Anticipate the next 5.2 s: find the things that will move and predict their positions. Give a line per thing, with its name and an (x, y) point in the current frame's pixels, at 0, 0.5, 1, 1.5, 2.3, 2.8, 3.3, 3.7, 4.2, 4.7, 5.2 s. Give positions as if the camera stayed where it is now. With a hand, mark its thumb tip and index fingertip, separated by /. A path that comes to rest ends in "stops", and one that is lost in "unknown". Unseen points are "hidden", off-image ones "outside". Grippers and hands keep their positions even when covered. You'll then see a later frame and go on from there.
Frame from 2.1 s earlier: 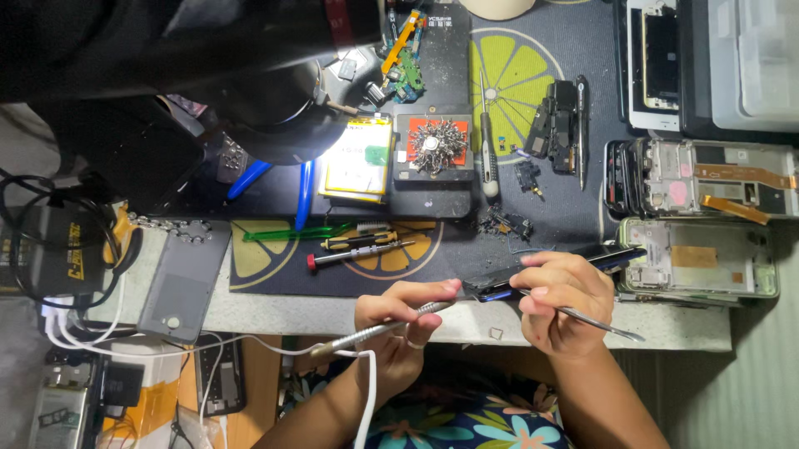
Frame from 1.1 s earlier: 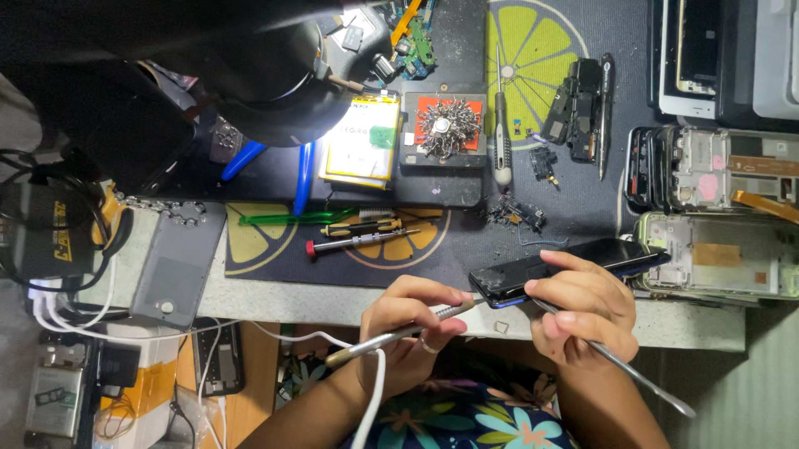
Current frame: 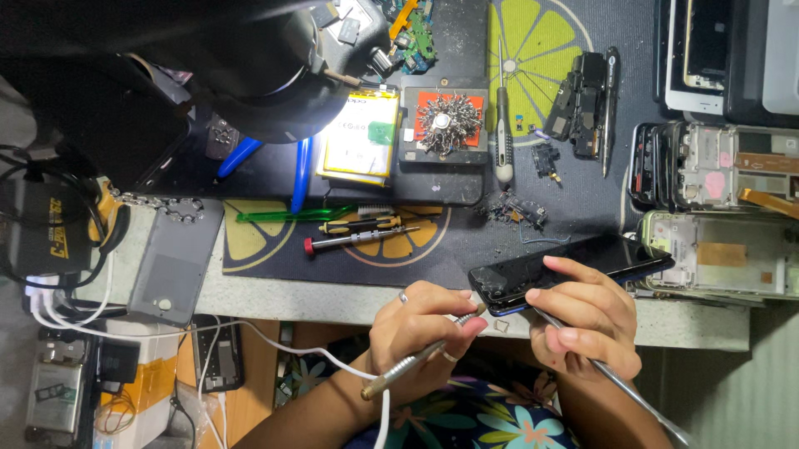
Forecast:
silver craft knife with brass ends: (423, 353) (409, 322) (424, 314) (416, 296) (407, 309) (417, 320) (414, 296) (416, 290) (398, 283) (386, 304) (401, 306)
thin metal spudger: (611, 375) (614, 373) (613, 374) (619, 370) (625, 365) (624, 365) (628, 371) (625, 369) (624, 371) (620, 366) (624, 372)
left hand: (483, 326)/(457, 323) (466, 301)/(443, 301) (467, 296)/(447, 296) (463, 283)/(444, 284) (463, 302)/(436, 296) (475, 319)/(452, 311) (459, 302)/(433, 290) (449, 290)/(431, 282) (417, 277)/(408, 273) (435, 301)/(414, 293) (454, 301)/(431, 294)
right hand: (536, 328)/(565, 321) (542, 317)/(582, 326) (546, 325)/(573, 322) (551, 323)/(580, 317) (555, 319)/(580, 311) (553, 322)/(585, 314) (560, 328)/(596, 318) (561, 325)/(593, 316) (556, 326)/(592, 320) (551, 320)/(591, 320) (548, 327)/(585, 317)

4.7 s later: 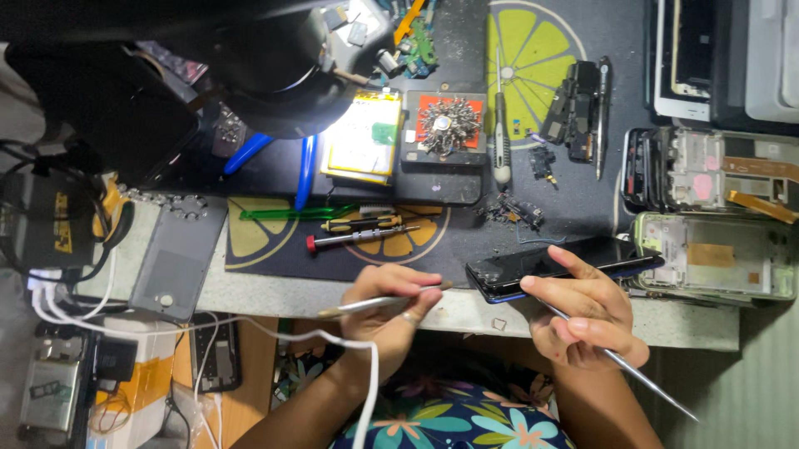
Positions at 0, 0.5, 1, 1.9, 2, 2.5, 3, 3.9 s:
silver craft knife with brass ends: (387, 301) (402, 302) (416, 301) (418, 297) (418, 294) (419, 289) (418, 286) (508, 316)
left hand: (435, 297)/(414, 289) (453, 297)/(431, 290) (463, 289)/(440, 286) (467, 290)/(447, 283) (466, 288)/(447, 279) (464, 281)/(450, 276) (461, 279)/(446, 276) (507, 298)/(509, 281)
right hand: (546, 313)/(584, 312) (544, 320)/(578, 309) (545, 326)/(581, 310) (545, 318)/(584, 308) (544, 317)/(578, 307) (547, 312)/(581, 306) (551, 309)/(582, 304) (549, 316)/(567, 308)

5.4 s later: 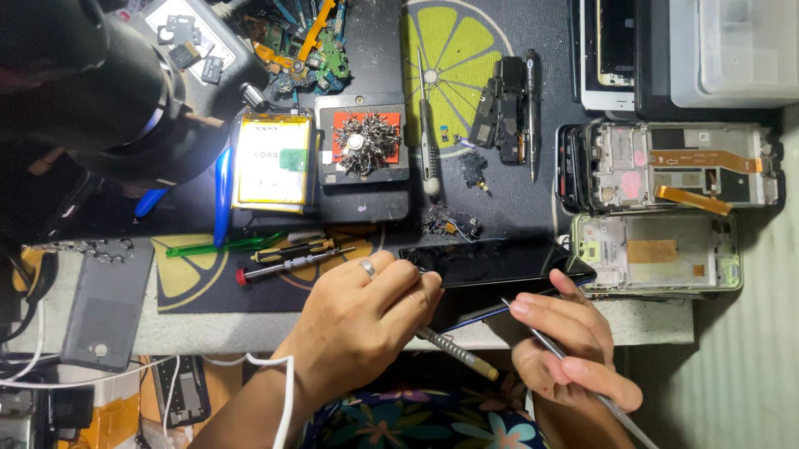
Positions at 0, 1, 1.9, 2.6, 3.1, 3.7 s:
black smartphone with blue frame: (496, 269) (505, 304) (500, 338) (479, 310) (473, 309) (492, 318)
silver craft knife with brass ends: (439, 340) (432, 363) (443, 393) (403, 416) (391, 400) outside
thin metal spudger: (581, 377) (619, 256) (450, 135) stops
left hand: (432, 300)/(435, 281) (433, 332)/(436, 320) (432, 362)/(437, 350) (411, 372)/(427, 350) (390, 363)/(404, 342) (416, 408)/(436, 405)
right hand: (539, 345)/(587, 351) (602, 266)/(608, 243) (479, 153)/(479, 127) (529, 299)/(533, 288) (547, 300)/(550, 292) (582, 308)/(586, 300)

